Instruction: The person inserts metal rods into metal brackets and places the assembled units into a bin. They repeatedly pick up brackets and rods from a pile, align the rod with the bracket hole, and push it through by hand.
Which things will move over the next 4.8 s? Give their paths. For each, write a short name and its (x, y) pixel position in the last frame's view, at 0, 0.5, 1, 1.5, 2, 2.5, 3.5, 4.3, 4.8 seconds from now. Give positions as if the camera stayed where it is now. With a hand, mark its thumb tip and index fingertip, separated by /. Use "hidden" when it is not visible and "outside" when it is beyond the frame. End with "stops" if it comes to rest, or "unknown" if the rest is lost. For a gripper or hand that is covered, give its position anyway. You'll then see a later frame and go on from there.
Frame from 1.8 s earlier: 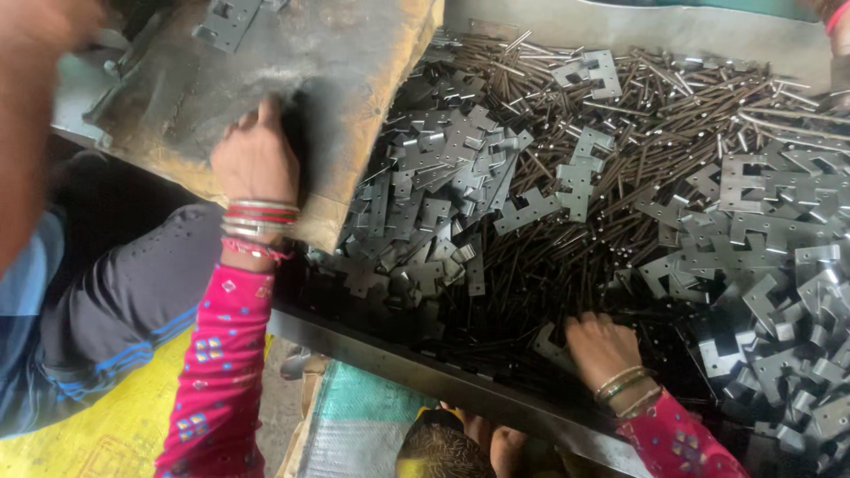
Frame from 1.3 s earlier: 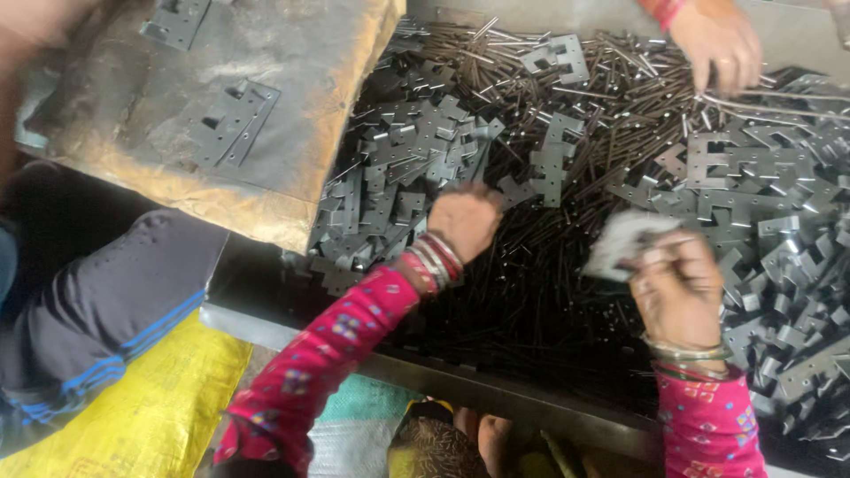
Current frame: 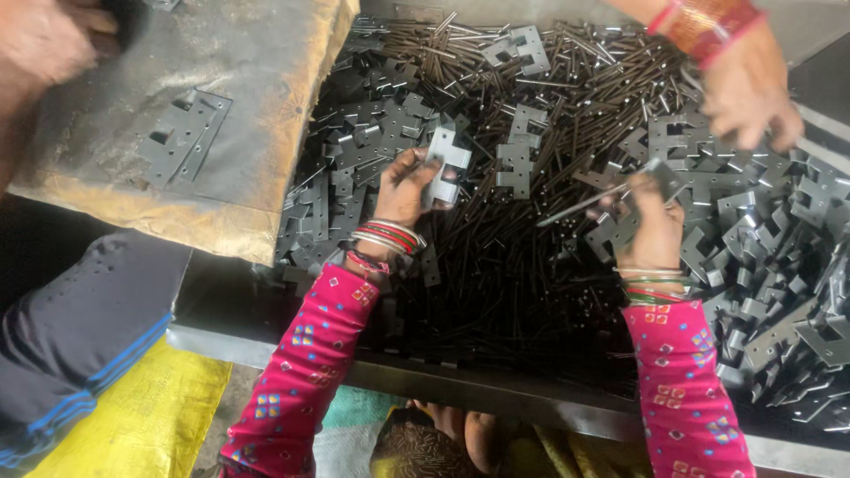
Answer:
notched steel hinge leaf: (445, 166) (481, 203) (133, 121) (134, 129) (134, 129) (134, 129) hidden hidden hidden
notched steel hinge leaf: (648, 190) (496, 222) (337, 181) (167, 137) (167, 137) (167, 137) hidden hidden hidden
thin metal rod: (584, 204) (518, 216) hidden hidden hidden hidden hidden hidden hidden
notched steel hinge leaf: hidden (665, 188) (612, 172) (583, 180) (636, 176) (486, 245) (442, 198) (186, 118) hidden
notched steel hinge leaf: hidden hidden hidden hidden (442, 217) (435, 199) (427, 189) (152, 109) hidden
notched steel hinge leaf: hidden hidden hidden hidden hidden hidden hidden (624, 200) (576, 216)
left hand: (437, 162)/(439, 155) (468, 220)/(469, 191) (122, 111)/(87, 79) (423, 237)/(425, 235) (441, 212)/(445, 203) (419, 207)/(416, 172) (418, 221)/(413, 185) (461, 198)/(461, 184) (512, 197)/(514, 186)
right hand: (637, 185)/(621, 189) (520, 231)/(528, 215) (590, 227)/(599, 200) (611, 195)/(613, 192) (625, 201)/(619, 162) (505, 252)/(504, 239) (504, 234)/(518, 203) (640, 201)/(637, 181) (564, 236)/(588, 223)

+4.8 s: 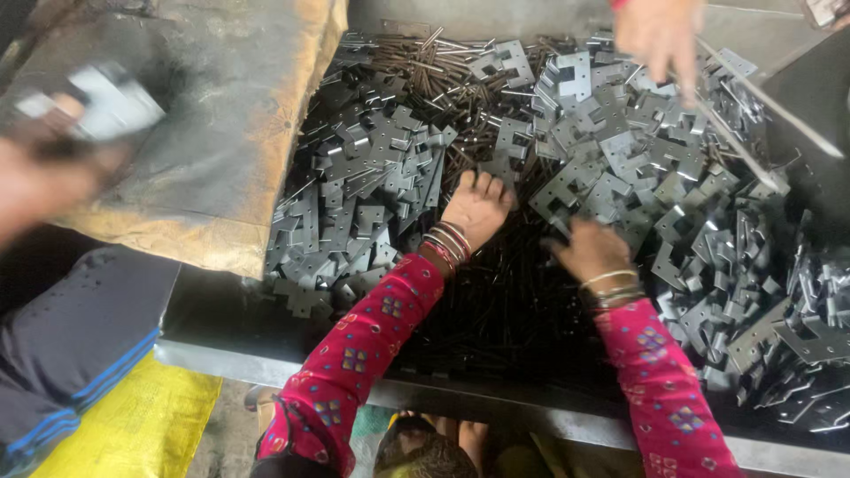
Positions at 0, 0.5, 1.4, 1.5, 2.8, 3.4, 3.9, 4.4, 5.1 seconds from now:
notched steel hinge leaf: (562, 223) (539, 229) (440, 208) (359, 152) hidden hidden hidden hidden hidden
notched steel hinge leaf: (497, 173) (456, 194) (425, 196) (336, 146) hidden hidden hidden hidden hidden
notched steel hinge leaf: hidden hidden hidden hidden (409, 177) (379, 177) (371, 166) (135, 143) (135, 143)
notched steel hinge leaf: hidden hidden hidden hidden (536, 205) (551, 216) (385, 172) (156, 148) (156, 148)
thin metal rod: hidden hidden hidden hidden (521, 237) (537, 210) hidden hidden hidden
notched steel hinge leaf: hidden hidden hidden hidden hidden hidden hidden (586, 191) (525, 221)
left hand: (498, 205)/(501, 194) (419, 178)/(425, 152) (418, 223)/(429, 199) (323, 206)/(322, 167) (426, 180)/(423, 174) (374, 173)/(376, 165) (360, 207)/(361, 187) (278, 172)/(260, 142) (376, 181)/(374, 178)
right hand: (551, 242)/(574, 230) (551, 242)/(553, 231) (513, 222)/(536, 214) (535, 224)/(555, 212) (519, 209)/(513, 224) (545, 191)/(522, 192) (522, 226)/(544, 209) (583, 224)/(599, 214) (505, 234)/(503, 237)

